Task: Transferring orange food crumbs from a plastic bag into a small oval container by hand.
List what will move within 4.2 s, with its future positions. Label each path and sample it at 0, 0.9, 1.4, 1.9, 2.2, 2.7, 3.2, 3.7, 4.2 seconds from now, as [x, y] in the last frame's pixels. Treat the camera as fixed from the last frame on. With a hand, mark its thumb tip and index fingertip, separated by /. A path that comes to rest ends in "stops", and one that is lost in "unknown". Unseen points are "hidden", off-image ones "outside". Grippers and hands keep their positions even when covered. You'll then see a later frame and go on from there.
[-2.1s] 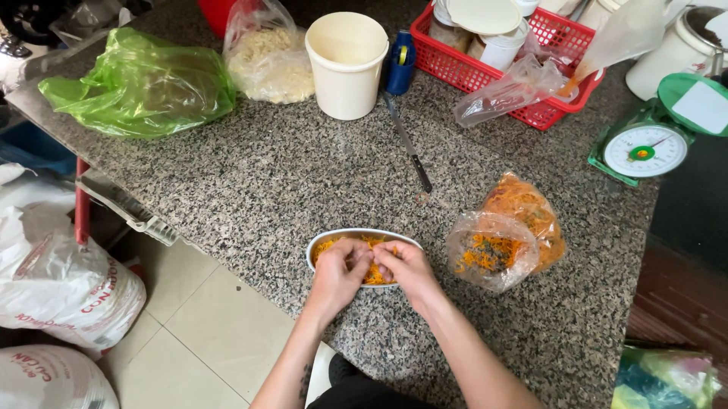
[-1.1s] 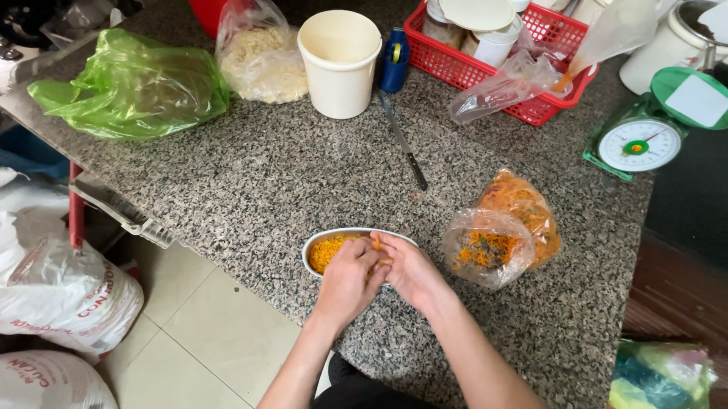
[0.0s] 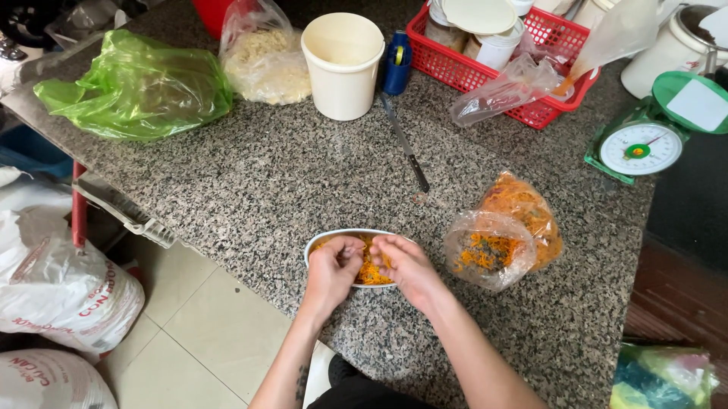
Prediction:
left hand: [361, 258]/[364, 251] [367, 258]/[367, 256] [355, 262]/[352, 263] [371, 264]/[377, 253] [361, 255]/[367, 249] [362, 253]/[367, 246] [357, 251]/[363, 242] [360, 258]/[363, 251] [362, 255]/[367, 255]
right hand: [382, 241]/[376, 238] [374, 245]/[371, 252] [374, 247]/[375, 260] [382, 245]/[371, 236] [373, 248]/[367, 245] [373, 251]/[368, 253] stops

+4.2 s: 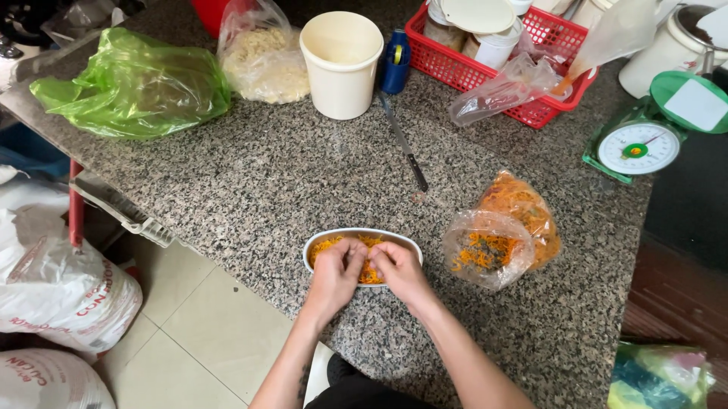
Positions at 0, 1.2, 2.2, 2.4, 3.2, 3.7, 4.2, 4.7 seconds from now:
left hand: [364, 255]/[368, 255] [367, 259]/[367, 259] [368, 262]/[368, 258] [367, 257]/[373, 255] [379, 262]/[374, 264] [369, 259]/[365, 261] [369, 256]/[368, 256] [367, 263]/[366, 259]
right hand: [376, 252]/[368, 256] [374, 253]/[369, 256] [384, 248]/[378, 249] [386, 252]/[375, 252] [391, 238]/[378, 226] [373, 247]/[370, 243] [376, 248]/[372, 250] [384, 243]/[378, 244]

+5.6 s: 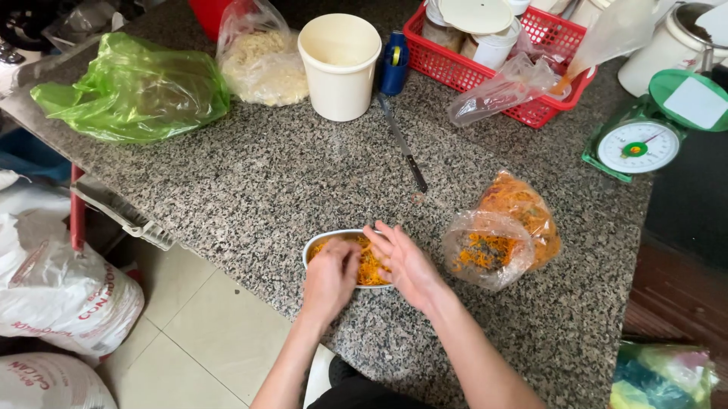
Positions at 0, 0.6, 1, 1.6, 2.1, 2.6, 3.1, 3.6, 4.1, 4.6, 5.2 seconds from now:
right hand: [395, 226]/[380, 219] [382, 253]/[368, 233] [370, 249]/[365, 244] [374, 250]/[367, 247] [373, 250]/[370, 247] [374, 251]/[371, 248] [396, 237]/[389, 226] [373, 250]/[366, 251] [376, 249]/[369, 244] [372, 253]/[369, 249] [394, 234]/[389, 234]

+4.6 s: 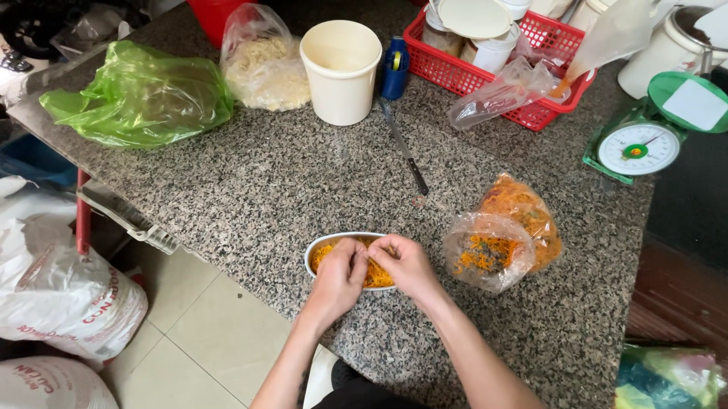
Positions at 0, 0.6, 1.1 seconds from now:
right hand: [372, 253]/[369, 249] [394, 234]/[389, 235] [375, 255]/[372, 247]

